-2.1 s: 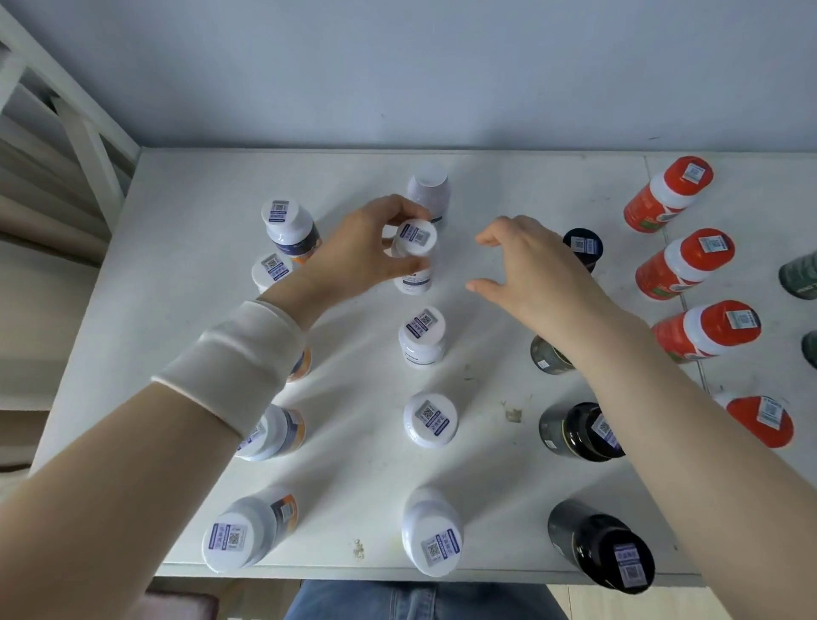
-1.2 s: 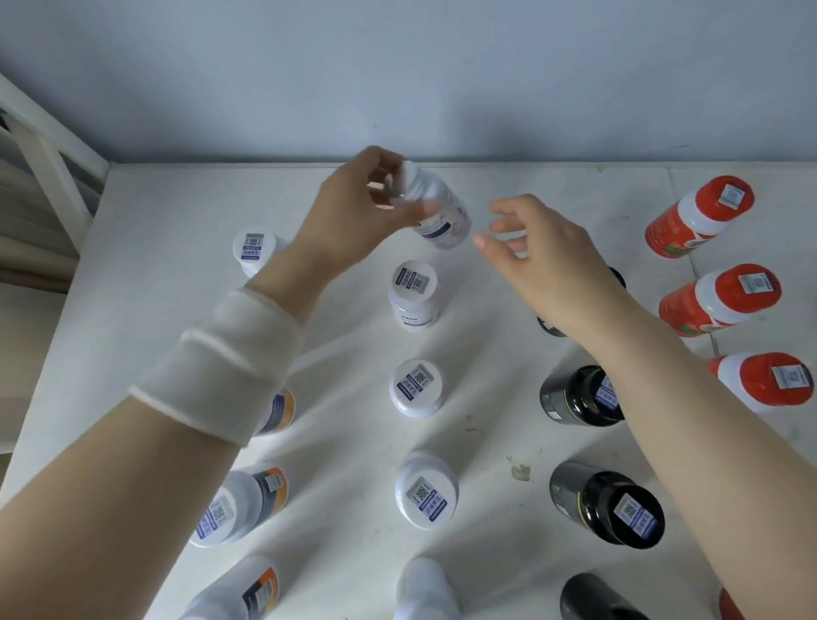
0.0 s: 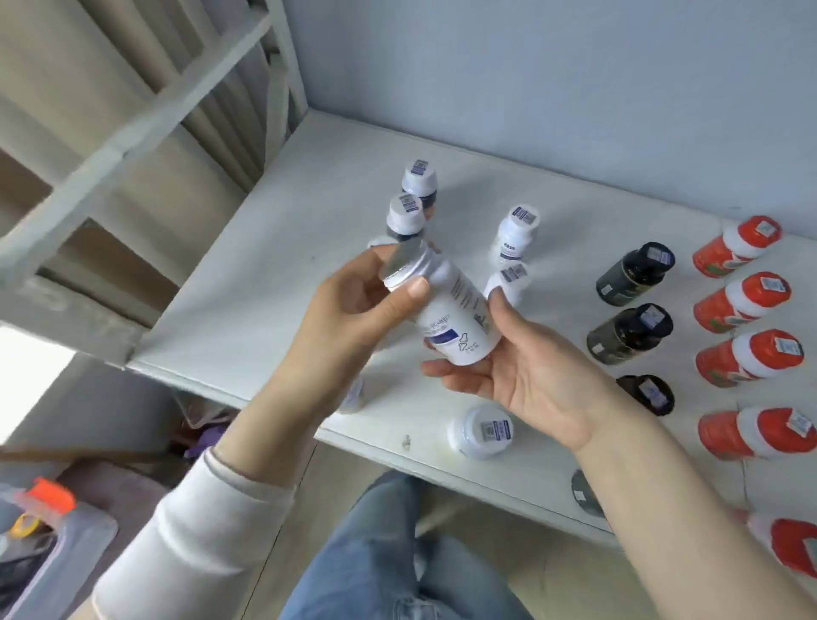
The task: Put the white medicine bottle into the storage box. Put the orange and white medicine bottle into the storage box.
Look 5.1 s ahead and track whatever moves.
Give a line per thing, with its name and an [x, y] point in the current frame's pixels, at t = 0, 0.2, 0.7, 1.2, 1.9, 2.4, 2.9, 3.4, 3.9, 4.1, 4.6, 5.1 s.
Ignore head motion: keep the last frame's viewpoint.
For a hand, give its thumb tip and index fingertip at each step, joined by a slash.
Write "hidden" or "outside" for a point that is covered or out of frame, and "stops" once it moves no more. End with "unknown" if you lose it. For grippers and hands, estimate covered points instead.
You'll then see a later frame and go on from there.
white bottle with silver top: [443, 303] [335, 449] outside outside outside outside outside hidden hidden hidden hidden hidden
orange and white medicine bottle: [351, 396] [351, 396] [351, 396] [351, 396] [351, 396] [351, 396] [351, 396] [351, 396] [351, 396] [351, 396] [343, 377] [321, 372]
left hand: [441, 288]/[440, 257] [298, 457]/[321, 392] outside outside outside [8, 593]/outside outside outside [255, 467]/[256, 402] [302, 413]/[301, 351] [342, 372]/[337, 336] [294, 339]/[296, 337]
right hand: [491, 291]/[430, 311] [375, 392]/[317, 475] outside outside [4, 564]/[0, 546] [14, 567]/[15, 547] outside outside [336, 505]/[369, 444] [367, 450]/[400, 406] [375, 387]/[401, 360] [313, 412]/[350, 361]

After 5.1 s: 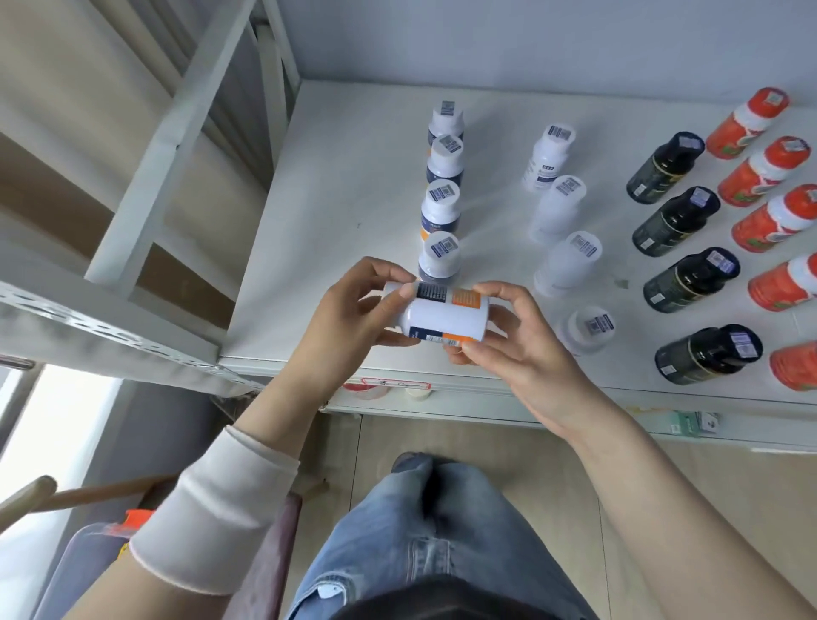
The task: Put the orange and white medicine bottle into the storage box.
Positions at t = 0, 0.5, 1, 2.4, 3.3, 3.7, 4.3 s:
orange and white medicine bottle: [438, 313] [449, 308] [433, 320] [442, 332] stops
orange and white medicine bottle: [439, 257] [439, 257] [439, 257] [439, 257] [454, 217] [460, 214] [444, 238]
left hand: [418, 284]/[414, 284] [430, 299]/[427, 272] [400, 285]/[421, 279] [455, 268]/[439, 221] [430, 197]/[436, 175] [436, 206]/[431, 171] [451, 237]/[456, 196]
right hand: [458, 342]/[470, 293] [470, 328]/[480, 290] [437, 324]/[474, 335] [481, 271]/[493, 241] [472, 245]/[489, 206] [483, 246]/[503, 206] [473, 278]/[492, 245]

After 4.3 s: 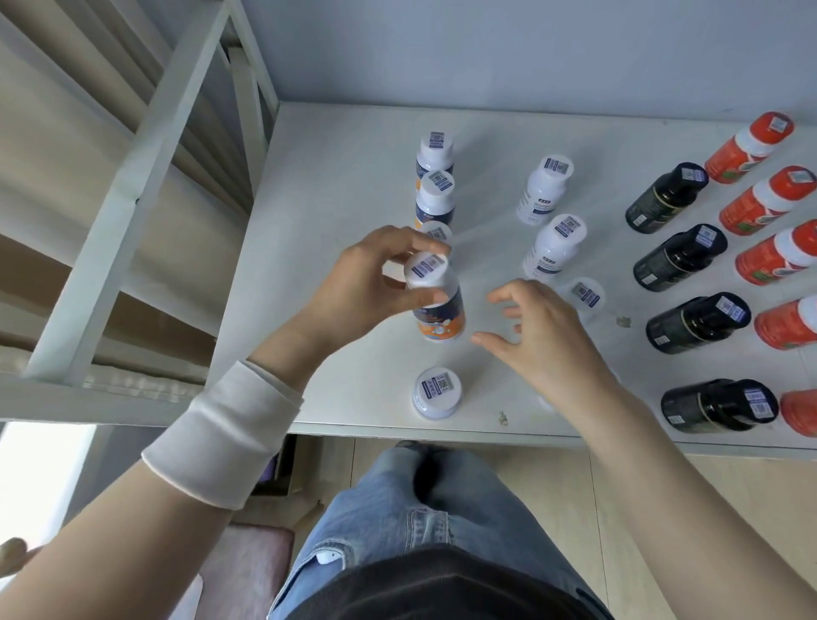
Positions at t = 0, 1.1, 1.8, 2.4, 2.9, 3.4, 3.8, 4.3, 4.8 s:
orange and white medicine bottle: [435, 295] [437, 321] stops
orange and white medicine bottle: [435, 235] [435, 235] [436, 216] [442, 222] [438, 222] [441, 239] [438, 257] stops
orange and white medicine bottle: [435, 197] [435, 197] [435, 197] [435, 197] [435, 197] [435, 197] [435, 197] [435, 197] [452, 175]
left hand: [443, 295]/[448, 252] [425, 258]/[417, 201] [418, 197]/[419, 187] [407, 211]/[418, 183] [396, 189]/[428, 183] [446, 238]/[458, 193] [446, 270]/[460, 229] [408, 209]/[402, 162] [443, 173]/[431, 144]
right hand: [468, 333]/[487, 295] [479, 259]/[489, 223] [460, 238]/[468, 201] [480, 247]/[490, 194] [415, 247]/[462, 205] [479, 243]/[492, 213] [474, 241]/[482, 206] [479, 209]/[483, 179] [470, 162]/[461, 167]

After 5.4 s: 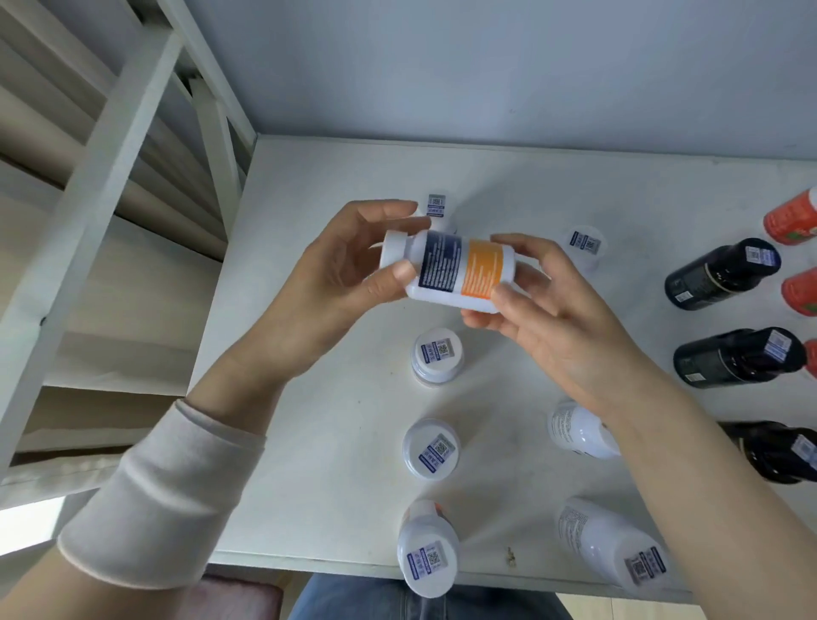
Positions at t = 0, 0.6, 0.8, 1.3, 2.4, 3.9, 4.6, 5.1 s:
orange and white medicine bottle: [449, 270] [446, 276] [440, 275] [436, 268] [434, 285] stops
orange and white medicine bottle: [437, 210] [437, 210] [437, 210] [437, 210] [437, 210] [453, 207] [432, 183] [437, 177]
left hand: [428, 258]/[422, 218] [393, 244]/[410, 208] [397, 228]/[424, 216] [438, 269]/[459, 220] [430, 231]/[455, 177] [410, 196]/[419, 164] [386, 136]/[407, 110] [448, 166]/[463, 131]
right hand: [476, 293]/[485, 250] [456, 313]/[495, 253] [426, 321]/[482, 265] [479, 291]/[492, 245] [480, 238]/[489, 201] [480, 255]/[516, 177] [431, 239]/[487, 190] [476, 221]/[503, 178]

